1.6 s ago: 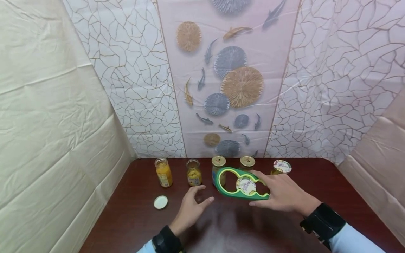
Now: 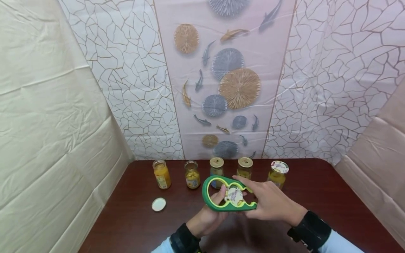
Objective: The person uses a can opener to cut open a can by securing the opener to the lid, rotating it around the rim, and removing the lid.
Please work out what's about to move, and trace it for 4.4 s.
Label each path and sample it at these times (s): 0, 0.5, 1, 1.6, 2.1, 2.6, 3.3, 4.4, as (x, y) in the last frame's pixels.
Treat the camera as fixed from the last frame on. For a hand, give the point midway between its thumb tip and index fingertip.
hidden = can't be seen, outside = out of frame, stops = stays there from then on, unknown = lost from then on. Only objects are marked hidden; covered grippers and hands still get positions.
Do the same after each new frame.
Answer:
green and yellow jar opener: (229, 194) (227, 190) (228, 189) (235, 184) (249, 167) (258, 158) (261, 157) (265, 152)
white patterned jar lid: (235, 195) (232, 192) (229, 190) (223, 187) (212, 194) (198, 203) (195, 208) (193, 209)
left hand: (237, 184) (236, 181) (234, 181) (230, 185) (218, 192) (206, 201) (203, 209) (202, 203)
right hand: (241, 193) (241, 189) (243, 186) (248, 182) (259, 169) (270, 162) (272, 160) (276, 158)

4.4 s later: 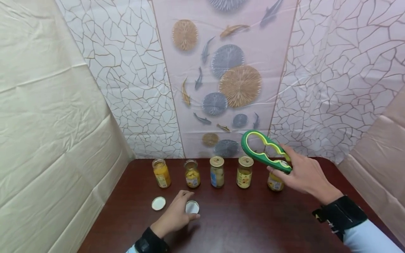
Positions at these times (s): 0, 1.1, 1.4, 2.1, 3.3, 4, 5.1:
green and yellow jar opener: (266, 152) (262, 156) (261, 157) (260, 160) (255, 166) (236, 181) (233, 188)
glass jar with blue label and pale contents: (217, 174) (217, 174) (217, 173) (217, 174) (220, 188) (231, 196) (232, 202)
gold jar lid with white underside: (216, 162) (216, 162) (217, 161) (216, 162) (223, 178) (237, 182) (238, 188)
left hand: (202, 202) (214, 180) (219, 170) (226, 169) (229, 185) (241, 190) (242, 195)
right hand: (277, 158) (272, 162) (271, 162) (270, 165) (263, 171) (246, 184) (246, 194)

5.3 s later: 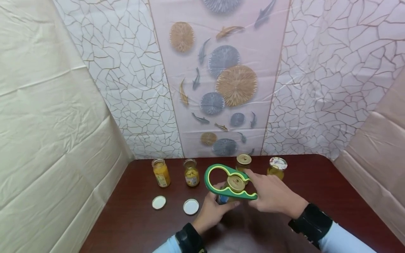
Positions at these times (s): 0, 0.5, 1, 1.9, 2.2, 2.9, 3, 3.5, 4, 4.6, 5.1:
left hand: (239, 190) (239, 191) (237, 187) (236, 187) (236, 187) (235, 187) (235, 186) (238, 188) (240, 191) (240, 198) (240, 197)
right hand: (247, 185) (247, 179) (243, 176) (244, 178) (244, 180) (241, 180) (243, 181) (249, 184) (249, 185) (249, 189) (255, 187)

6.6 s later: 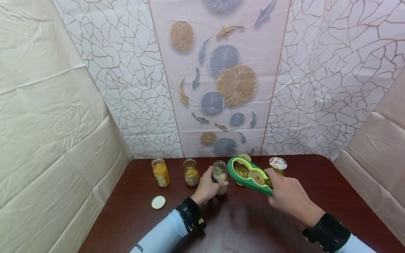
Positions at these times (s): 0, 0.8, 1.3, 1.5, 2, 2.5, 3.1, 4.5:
green and yellow jar opener: (251, 176) (247, 177) (249, 175) (250, 176) (249, 177) (240, 185) (234, 193) (251, 182)
gold jar lid with white underside: (257, 179) (252, 179) (255, 177) (255, 179) (254, 179) (246, 186) (241, 195) (224, 192)
left hand: (228, 173) (225, 169) (223, 176) (218, 181) (216, 185) (234, 185) (243, 191) (232, 191)
right hand: (269, 182) (265, 183) (266, 181) (267, 183) (266, 183) (259, 188) (248, 193) (266, 183)

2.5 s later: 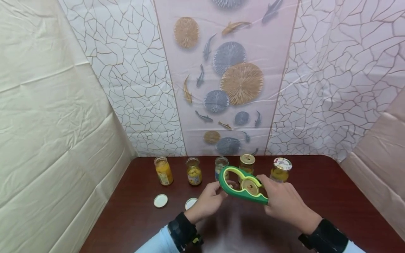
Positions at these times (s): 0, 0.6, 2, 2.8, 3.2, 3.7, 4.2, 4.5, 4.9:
green and yellow jar opener: (244, 186) (238, 194) (255, 183) (264, 174) (277, 164) (288, 155) (293, 156) (290, 158) (289, 159)
gold jar lid with white underside: (250, 187) (245, 196) (228, 192) (225, 189) (226, 198) (227, 203) (225, 206) stops
left hand: (238, 186) (247, 192) (235, 191) (233, 188) (234, 195) (234, 205) (232, 208) stops
right hand: (263, 189) (252, 194) (270, 185) (277, 179) (287, 171) (295, 165) (300, 164) (298, 165) (297, 166)

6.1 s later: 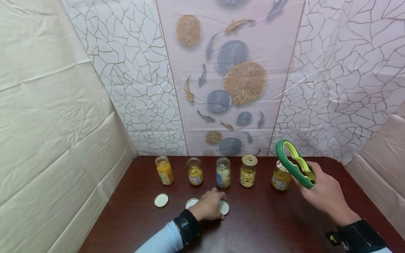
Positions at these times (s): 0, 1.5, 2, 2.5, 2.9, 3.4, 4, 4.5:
green and yellow jar opener: (296, 164) (292, 161) (288, 164) (291, 167) (294, 167) (292, 167) (293, 168) (285, 171)
yellow-labelled jar with gold lid: (248, 171) (248, 171) (248, 171) (248, 171) (248, 171) (249, 171) (243, 187) (234, 192)
left hand: (230, 210) (226, 199) (230, 198) (249, 179) (250, 167) (257, 167) (253, 181) (245, 187)
right hand: (301, 170) (300, 166) (297, 170) (298, 171) (301, 171) (299, 172) (298, 172) (289, 173)

